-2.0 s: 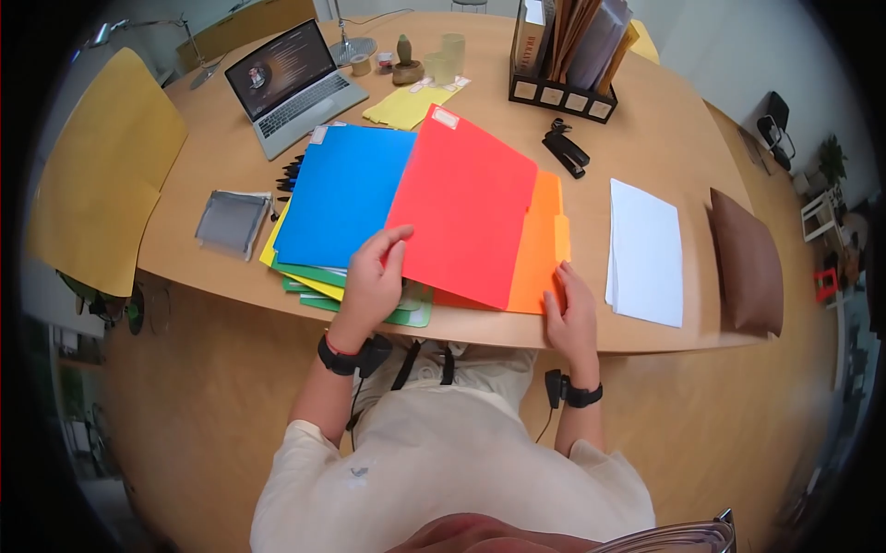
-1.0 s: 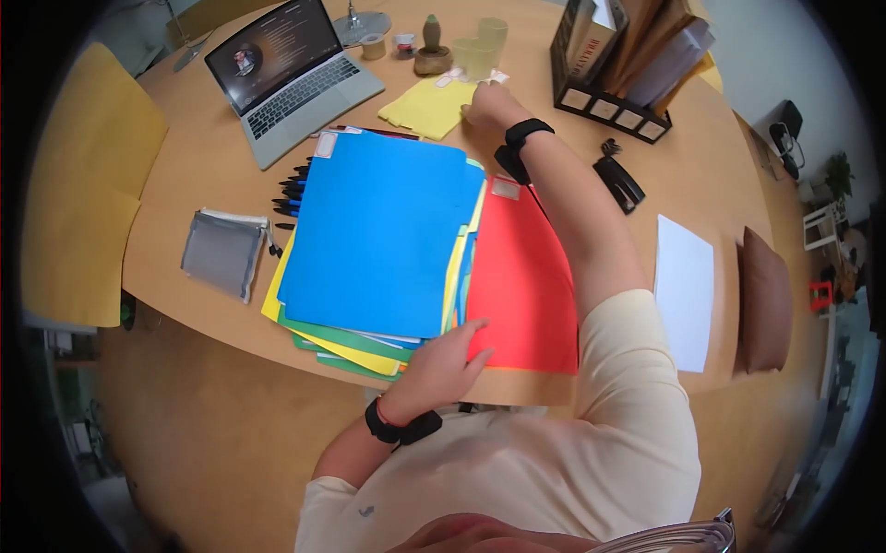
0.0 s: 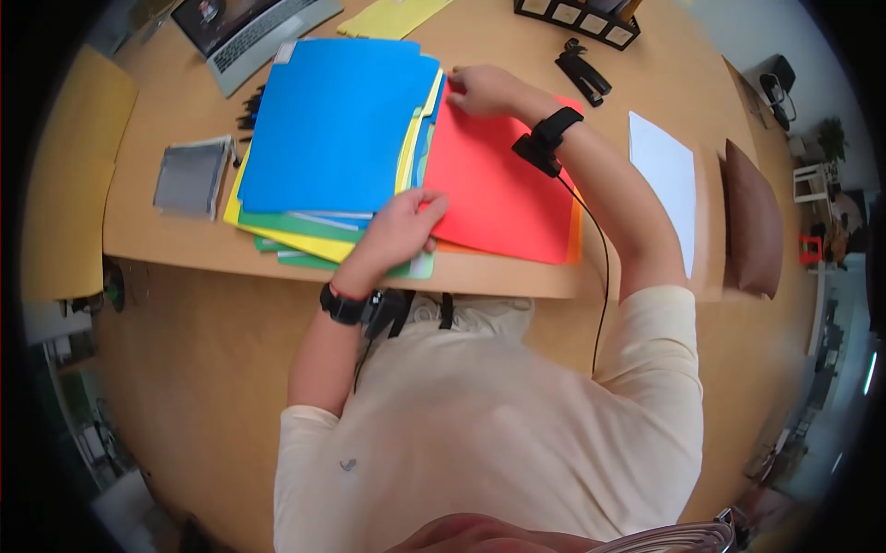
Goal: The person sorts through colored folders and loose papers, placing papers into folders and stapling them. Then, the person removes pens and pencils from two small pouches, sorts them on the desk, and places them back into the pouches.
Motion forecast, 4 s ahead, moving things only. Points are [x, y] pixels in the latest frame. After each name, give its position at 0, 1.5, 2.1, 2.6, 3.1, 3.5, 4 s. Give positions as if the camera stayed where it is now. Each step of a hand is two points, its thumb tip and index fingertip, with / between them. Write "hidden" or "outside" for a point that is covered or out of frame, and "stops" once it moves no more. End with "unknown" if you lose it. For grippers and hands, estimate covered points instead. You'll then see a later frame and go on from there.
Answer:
red folder: [501, 187] [353, 130] [326, 126] stops
orange folder: [574, 235] [574, 235] [532, 172] [487, 172] [491, 185] [477, 178] [481, 174]
white paper sheets: [667, 180] [667, 180] [667, 180] [664, 198] [658, 182] [563, 192] [558, 193]
left hand: [449, 202]/[446, 207] [346, 193]/[325, 167] [494, 234]/[478, 219] [408, 216]/[412, 228] [424, 239]/[431, 249] [451, 252]/[457, 255] [463, 253]/[471, 253]
right hand: [448, 94]/[453, 84] [587, 250]/[595, 226] [597, 250]/[606, 231] [637, 251]/[651, 242] [652, 254]/[656, 248] [559, 256]/[570, 240] [609, 244]/[626, 247]

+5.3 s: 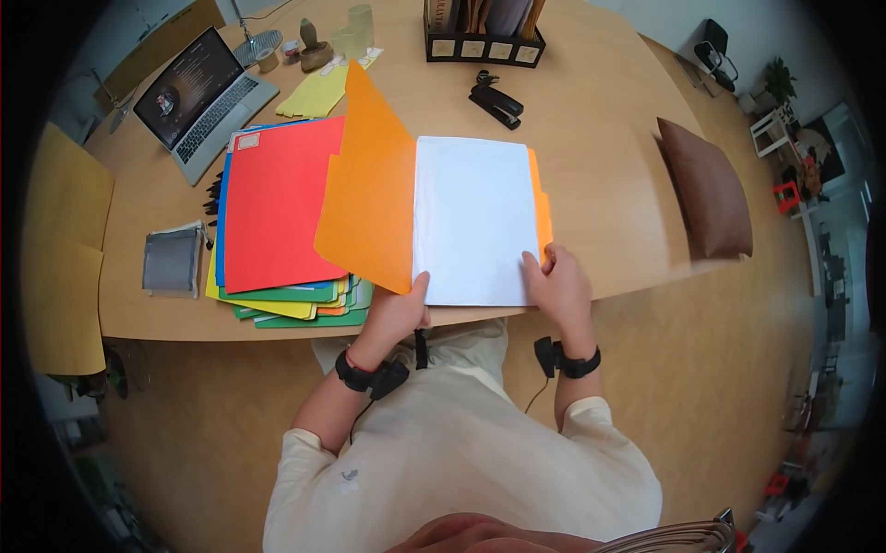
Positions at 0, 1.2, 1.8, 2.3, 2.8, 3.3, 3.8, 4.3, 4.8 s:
orange folder: [395, 207] [376, 190] [373, 187] [380, 186] [369, 188] [375, 182] [469, 187] [452, 200] [446, 212]
white paper sheets: [475, 221] [457, 223] [451, 228] [456, 233] [454, 220] [448, 212] [485, 272] [464, 279] hidden
black stapler: [496, 106] [453, 95] [434, 107] [439, 114] [489, 116] [499, 118] stops
left hand: [424, 275]/[425, 298] [398, 267]/[403, 290] [400, 268]/[405, 295] [401, 272]/[405, 294] [397, 266]/[402, 283] [403, 255]/[406, 268] [440, 271]/[416, 230] [400, 238]/[403, 238] [399, 243]/[401, 237]
right hand: [528, 257]/[548, 263] [444, 73]/[466, 67] [429, 71]/[431, 90] [425, 85]/[428, 96] [484, 109]/[494, 108] [491, 154]/[510, 146] [504, 181]/[496, 184] [474, 116]/[476, 122] [356, 60]/[360, 63]

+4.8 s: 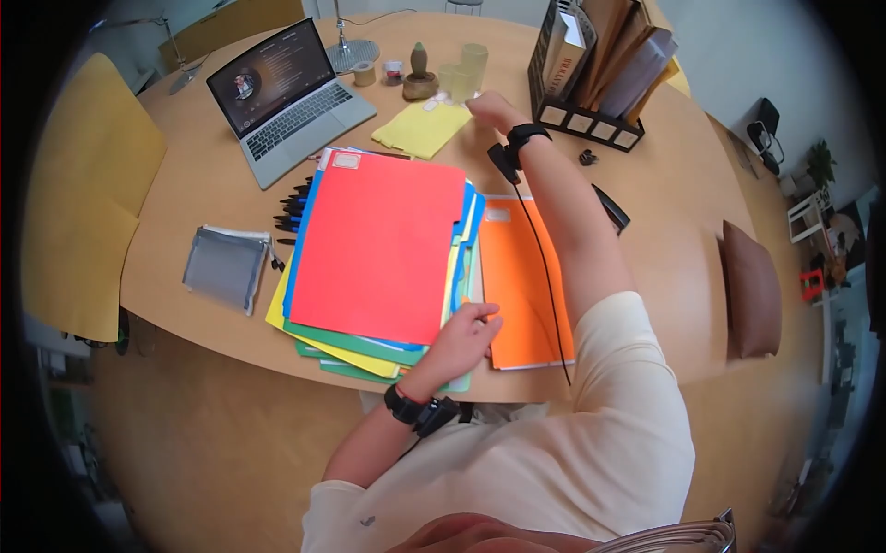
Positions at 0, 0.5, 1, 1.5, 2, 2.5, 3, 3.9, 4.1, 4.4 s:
red folder: [378, 245] [378, 245] [378, 245] [378, 245] [378, 245] [378, 245] [473, 218] [575, 206] stops
orange folder: [523, 283] [523, 283] [523, 283] [535, 278] [439, 227] [352, 232] [398, 247] [512, 252] [516, 244] [516, 244]
stack of colored folders: [371, 335] [371, 335] [371, 335] [371, 335] [371, 335] [382, 334] [412, 335] [523, 332] [476, 360] [476, 360]
left hand: [498, 320]/[495, 310] [496, 319]/[495, 310] [502, 321]/[494, 307] [496, 324]/[490, 308] [352, 289]/[348, 271] [302, 286]/[277, 260] [357, 315]/[342, 285] [420, 310]/[408, 299] [297, 268]/[295, 274] [235, 231]/[228, 250]
right hand: [468, 105]/[468, 109] [463, 106]/[462, 109] [490, 232]/[496, 233] [554, 279]/[552, 256] [513, 280]/[518, 246] [424, 285]/[439, 262] [465, 282]/[475, 263] [569, 248]/[578, 232] [456, 223]/[466, 200] [326, 237]/[339, 199]

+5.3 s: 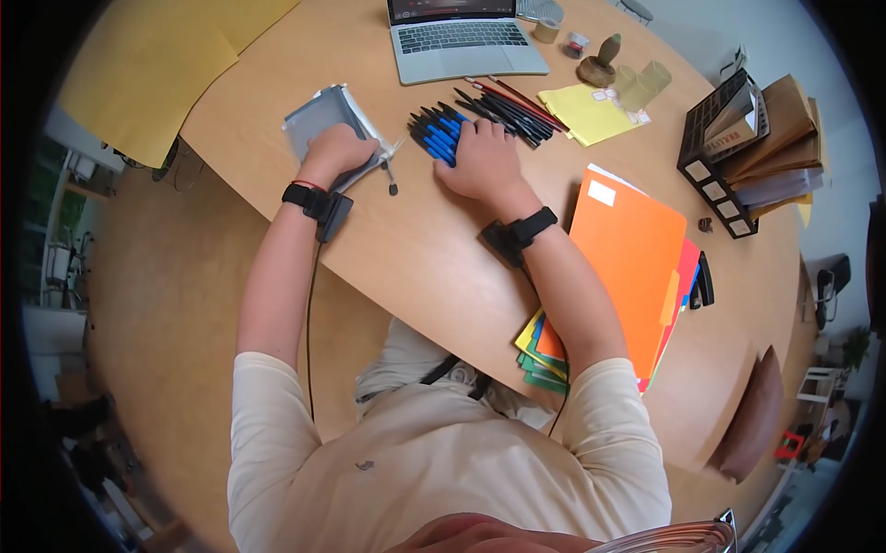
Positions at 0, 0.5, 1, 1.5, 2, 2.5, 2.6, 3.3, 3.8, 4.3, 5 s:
bunch of blue pens: [443, 134] [435, 142] [438, 177] [515, 253] [501, 348] [489, 329] [488, 329] [490, 322] [491, 281] [478, 273] [447, 295]
gray mesh zipper pouch: [334, 135] [332, 138] [336, 146] [360, 161] [413, 196] [435, 222] [437, 229] [468, 238] [482, 237] [478, 226] [471, 238]
left hand: [371, 144]/[350, 149] [357, 155]/[346, 148] [362, 162]/[347, 164] [379, 186]/[366, 179] [420, 223]/[406, 207] [449, 260]/[442, 246] [452, 263]/[445, 250] [463, 276]/[454, 266] [483, 313]/[474, 283] [474, 300]/[462, 292] [493, 306]/[479, 301]
right hand: [444, 163]/[471, 129] [450, 167]/[469, 140] [465, 187]/[466, 181] [492, 201]/[491, 197] [479, 264]/[473, 256] [470, 273]/[458, 271] [469, 275]/[458, 276] [475, 256]/[469, 259] [479, 241]/[474, 242] [474, 234]/[468, 232] [490, 241]/[486, 245]

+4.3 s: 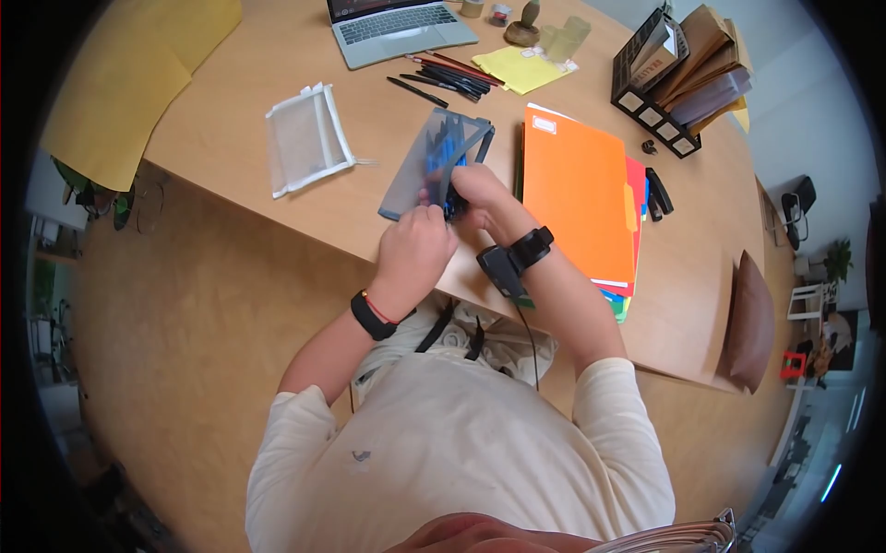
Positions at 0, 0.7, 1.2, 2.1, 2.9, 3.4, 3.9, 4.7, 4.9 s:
bunch of blue pens: [443, 163] [423, 176] [435, 174] [433, 185] [428, 188] [426, 185] stops
gray mesh zipper pouch: [436, 165] [432, 173] [438, 180] [442, 195] [439, 188] [431, 183] stops
left hand: [445, 231]/[433, 224] [464, 228]/[450, 225] [435, 204]/[421, 174] [451, 213]/[439, 188] [426, 187]/[391, 157] [423, 183]/[405, 166] [448, 202]/[440, 168] [447, 206]/[429, 166] [444, 210]/[426, 169]
right hand: [434, 174]/[428, 174] [449, 175]/[447, 183] [460, 154]/[470, 165] [461, 168]/[475, 164] [444, 144]/[447, 146] [466, 153]/[457, 153] [480, 209]/[489, 205] [468, 171]/[467, 176] [466, 176]/[462, 184]

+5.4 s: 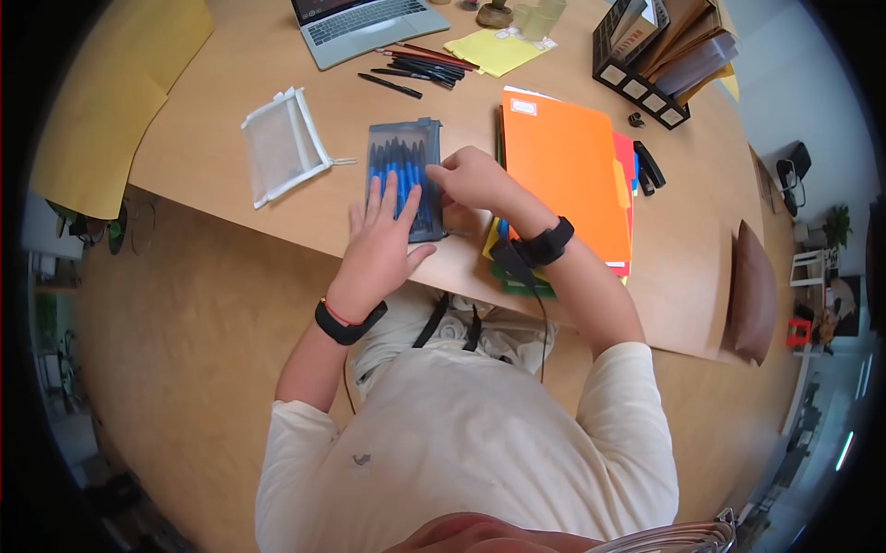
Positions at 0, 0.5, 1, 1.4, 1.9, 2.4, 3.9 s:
bunch of blue pens: [400, 176] [399, 177] [385, 171] [392, 177] [401, 186] hidden [327, 123]
gray mesh zipper pouch: [406, 180] [404, 178] [394, 169] [385, 192] [400, 181] [400, 169] [336, 123]
white mesh zipper pouch: [284, 147] [284, 147] [284, 147] [284, 147] [284, 147] [284, 147] [254, 134]
left hand: [426, 246]/[415, 189] [431, 243]/[433, 206] [400, 218]/[399, 186] [385, 207]/[383, 178] [359, 208]/[366, 187] [377, 216]/[374, 194] [265, 173]/[262, 160]
right hand: [431, 173]/[439, 187] [451, 236]/[459, 228] [423, 206]/[426, 199] [398, 170]/[405, 174] [458, 110]/[463, 124] [466, 99]/[453, 108] [335, 146]/[322, 128]

